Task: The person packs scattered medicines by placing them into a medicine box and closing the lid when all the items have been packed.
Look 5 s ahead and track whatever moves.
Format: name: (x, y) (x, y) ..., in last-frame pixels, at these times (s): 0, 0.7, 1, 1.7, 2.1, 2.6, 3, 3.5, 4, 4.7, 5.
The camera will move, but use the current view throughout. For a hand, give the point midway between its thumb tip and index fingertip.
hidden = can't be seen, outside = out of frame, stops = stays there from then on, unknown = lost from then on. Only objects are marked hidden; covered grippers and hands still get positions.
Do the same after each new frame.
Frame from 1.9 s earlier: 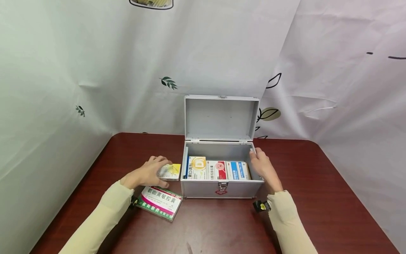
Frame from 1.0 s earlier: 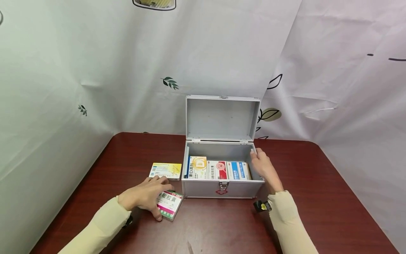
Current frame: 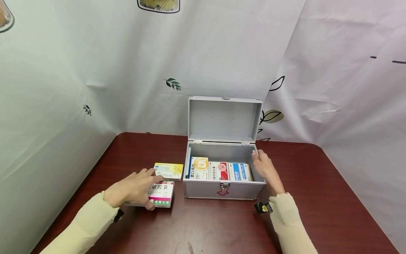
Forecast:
white, pink and green medicine carton: (151, 193) (152, 177) (148, 177) (152, 171) (167, 161) (193, 156) (208, 159) (223, 164) (221, 168) (220, 172) (220, 172)
left hand: (154, 196) (153, 175) (150, 174) (155, 170) (171, 158) (195, 148) (212, 153) (227, 158) (226, 163) (223, 172) (224, 173)

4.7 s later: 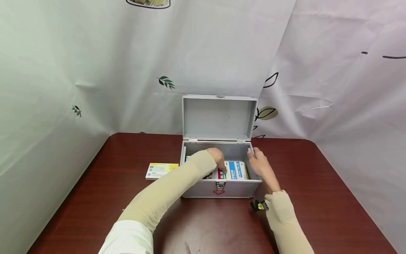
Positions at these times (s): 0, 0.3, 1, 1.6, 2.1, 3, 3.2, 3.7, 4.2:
left hand: (219, 171) (220, 171) (219, 172) (222, 161) (207, 152) (165, 174) (168, 175) (167, 173) (164, 168)

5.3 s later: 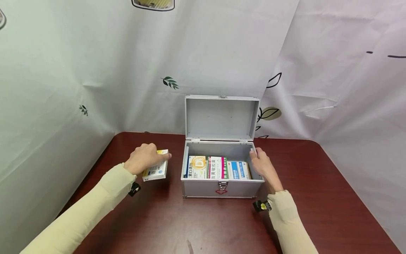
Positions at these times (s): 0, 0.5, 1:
yellow and white medicine carton: (156, 165) (158, 161) (177, 154)
left hand: (159, 160) (161, 157) (181, 148)

